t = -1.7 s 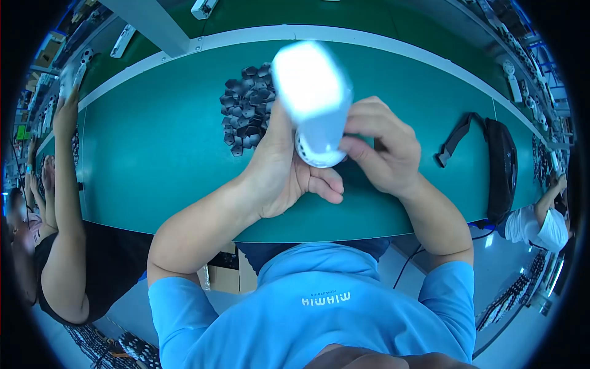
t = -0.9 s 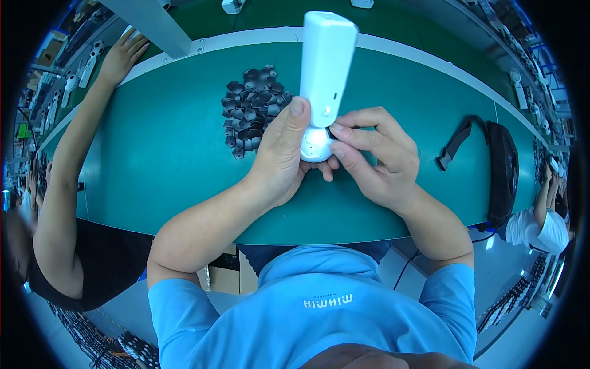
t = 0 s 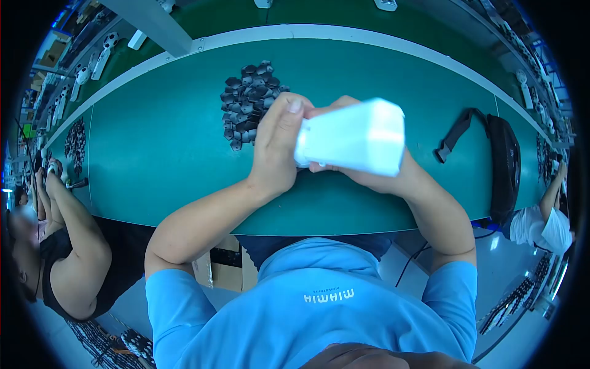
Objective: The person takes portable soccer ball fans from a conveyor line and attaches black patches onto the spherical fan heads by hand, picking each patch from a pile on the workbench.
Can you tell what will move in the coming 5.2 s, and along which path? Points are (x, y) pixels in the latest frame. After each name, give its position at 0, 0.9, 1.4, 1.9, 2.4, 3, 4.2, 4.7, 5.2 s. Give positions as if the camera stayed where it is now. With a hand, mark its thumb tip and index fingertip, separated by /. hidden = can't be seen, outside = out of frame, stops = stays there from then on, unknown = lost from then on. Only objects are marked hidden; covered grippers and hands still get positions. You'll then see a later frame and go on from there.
white soccer ball fan: (346, 138) (350, 182) (200, 59) (248, 65) (259, 81) (290, 77) (311, 92) (315, 94) (235, 56)
black pentagon patch: hidden hidden (218, 68) (264, 95) (281, 110) (308, 113) (319, 132) hidden hidden
black pentagon patch: hidden hidden hidden (298, 113) (292, 137) (313, 136) (312, 155) (265, 95) (216, 39)
left hand: (299, 105)/(316, 117) (305, 114)/(328, 100) (153, 63)/(228, 58) (226, 77)/(270, 80) (256, 100)/(285, 96) (292, 99)/(307, 98) (312, 121)/(322, 113) (326, 127)/(310, 71) (222, 61)/(231, 43)
right hand: (317, 164)/(312, 123) (316, 175)/(306, 141) (291, 94)/(282, 74) (304, 121)/(297, 102) (295, 150)/(297, 130) (305, 144)/(309, 105) (304, 166)/(314, 121) (329, 122)/(323, 103) (286, 117)/(281, 100)

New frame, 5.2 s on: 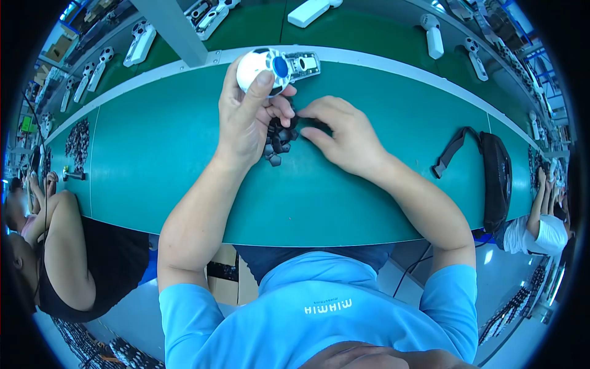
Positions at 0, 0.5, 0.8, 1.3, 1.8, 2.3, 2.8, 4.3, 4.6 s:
white soccer ball fan: (277, 70) (296, 84) (321, 109) (307, 117) (305, 123) (303, 129) (300, 139) (316, 121) (269, 164)
black pentagon patch: (261, 52) (299, 70) (334, 108) (324, 116) (325, 119) (327, 125) (330, 133) (314, 97) (271, 99)
black pentagon patch: hidden hidden (354, 133) (340, 157) (334, 161) (332, 169) (328, 166) (303, 135) (272, 143)
left hand: (269, 72)/(269, 58) (318, 118)/(287, 66) (334, 153)/(310, 90) (326, 161)/(302, 96) (325, 164)/(303, 100) (323, 168)/(304, 105) (324, 176)/(306, 112) (328, 166)/(308, 89) (295, 149)/(282, 88)
right hand: (310, 130)/(305, 115) (330, 124)/(327, 115) (362, 139)/(363, 124) (346, 168)/(344, 166) (340, 167)/(339, 162) (337, 178)/(336, 178) (328, 178)/(339, 155) (350, 167)/(369, 97) (303, 213)/(302, 150)

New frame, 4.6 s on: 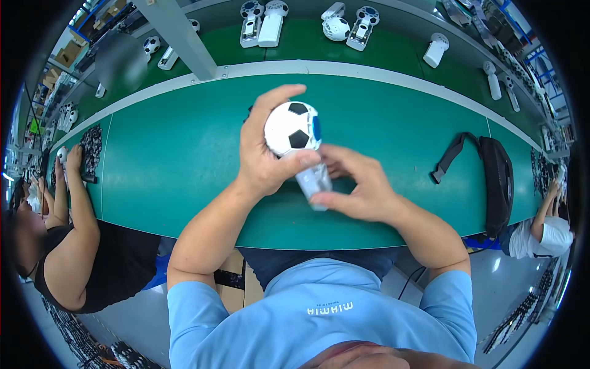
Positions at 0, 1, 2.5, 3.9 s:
white soccer ball fan: (301, 148) (298, 174) (288, 152) (300, 28)
black pentagon patch: (298, 109) (294, 137) (263, 105) hidden
black pentagon patch: (299, 139) (298, 159) (275, 128) hidden
left hand: (315, 143)/(305, 102) (282, 113)/(304, 119) (244, 96)/(281, 88) (229, 123)/(226, 119)
right hand: (319, 194)/(318, 146) (346, 160)/(342, 159) (299, 199)/(290, 205) (271, 150)/(265, 128)

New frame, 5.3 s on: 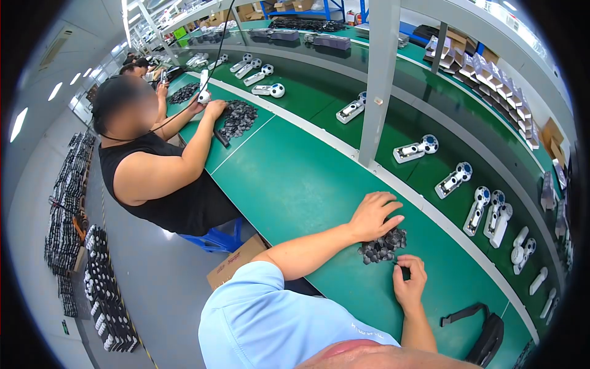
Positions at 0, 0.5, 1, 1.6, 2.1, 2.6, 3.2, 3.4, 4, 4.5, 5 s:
white soccer ball fan: (416, 149) (416, 149) (428, 150) (405, 137) (395, 139) stops
white soccer ball fan: (352, 107) (352, 107) (352, 107) (352, 107) (352, 107) (369, 108) (365, 116) stops
white soccer ball fan: (268, 90) (268, 90) (268, 90) (268, 90) (268, 90) (268, 90) (268, 90) (268, 90) (284, 95) (252, 110) (280, 182)
left hand: (400, 221)/(401, 207) (411, 198)/(415, 182) (426, 164)/(425, 136) (403, 153)/(404, 123) (434, 177)/(440, 160) (368, 121)/(364, 106) (377, 138)/(379, 125) (347, 143)/(350, 135) (290, 103)/(290, 90) (261, 110)/(256, 94) (287, 203)/(299, 172)
right hand: (398, 268)/(401, 265) (406, 261)/(408, 255) (389, 264)/(388, 255) (374, 242)/(377, 236) (363, 235)/(367, 231) (354, 224)/(358, 219) (344, 216)/(346, 210) (340, 212)/(342, 206) (328, 201)/(330, 195) (315, 193)/(317, 187) (307, 193)/(303, 188)

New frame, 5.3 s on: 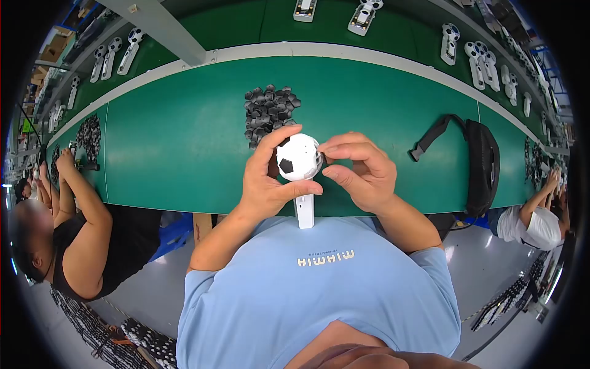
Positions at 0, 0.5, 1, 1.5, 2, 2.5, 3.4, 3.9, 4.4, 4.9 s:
white soccer ball fan: (301, 173) (296, 178) (290, 177) (285, 179) (273, 178) (275, 172) (279, 176) (268, 182) (257, 187) (263, 180)
black pentagon patch: (324, 158) (317, 160) (306, 163) (294, 160) (279, 165) (266, 166) (274, 176) (257, 183) hidden hidden
black pentagon patch: hidden hidden hidden hidden hidden (306, 126) (295, 165) (278, 172) (245, 177) (250, 173)
left hand: (320, 194)/(297, 130) (311, 185)/(292, 130) (288, 157)/(289, 125) (268, 148)/(284, 129) (259, 146)/(272, 127) (294, 173)/(274, 134) (306, 189)/(289, 139) (280, 184)/(274, 144) (272, 196)/(269, 153) (277, 187)/(271, 147)
right hand: (327, 176)/(329, 154) (323, 182)/(331, 162) (311, 172)/(310, 164) (302, 171)/(292, 161) (300, 113)/(295, 99) (319, 123)/(308, 113) (304, 174)/(301, 166) (300, 173)/(287, 160) (298, 103)/(293, 93) (304, 147)/(293, 134)

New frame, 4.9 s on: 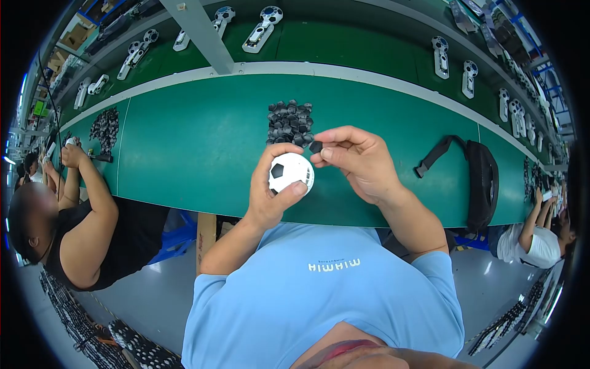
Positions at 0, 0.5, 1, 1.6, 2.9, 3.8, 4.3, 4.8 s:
white soccer ball fan: (291, 176) (292, 180) (292, 187) (278, 152) (265, 148) (271, 142) (282, 145) (300, 154)
black pentagon patch: (277, 171) (281, 175) (280, 187) hidden hidden hidden hidden hidden
black pentagon patch: (315, 147) (304, 165) (300, 175) hidden hidden hidden hidden hidden
left hand: (302, 184)/(297, 151) (308, 192)/(300, 153) (309, 206)/(297, 155) (268, 154)/(269, 123) (270, 155)/(267, 121) (280, 151)/(264, 119) (289, 171)/(268, 122) (303, 186)/(285, 130)
right hand: (327, 151)/(319, 139) (320, 172)/(310, 166) (315, 211)/(305, 184) (308, 182)/(301, 171) (304, 162)/(298, 149) (290, 190)/(288, 179) (296, 197)/(301, 164) (300, 196)/(302, 163)

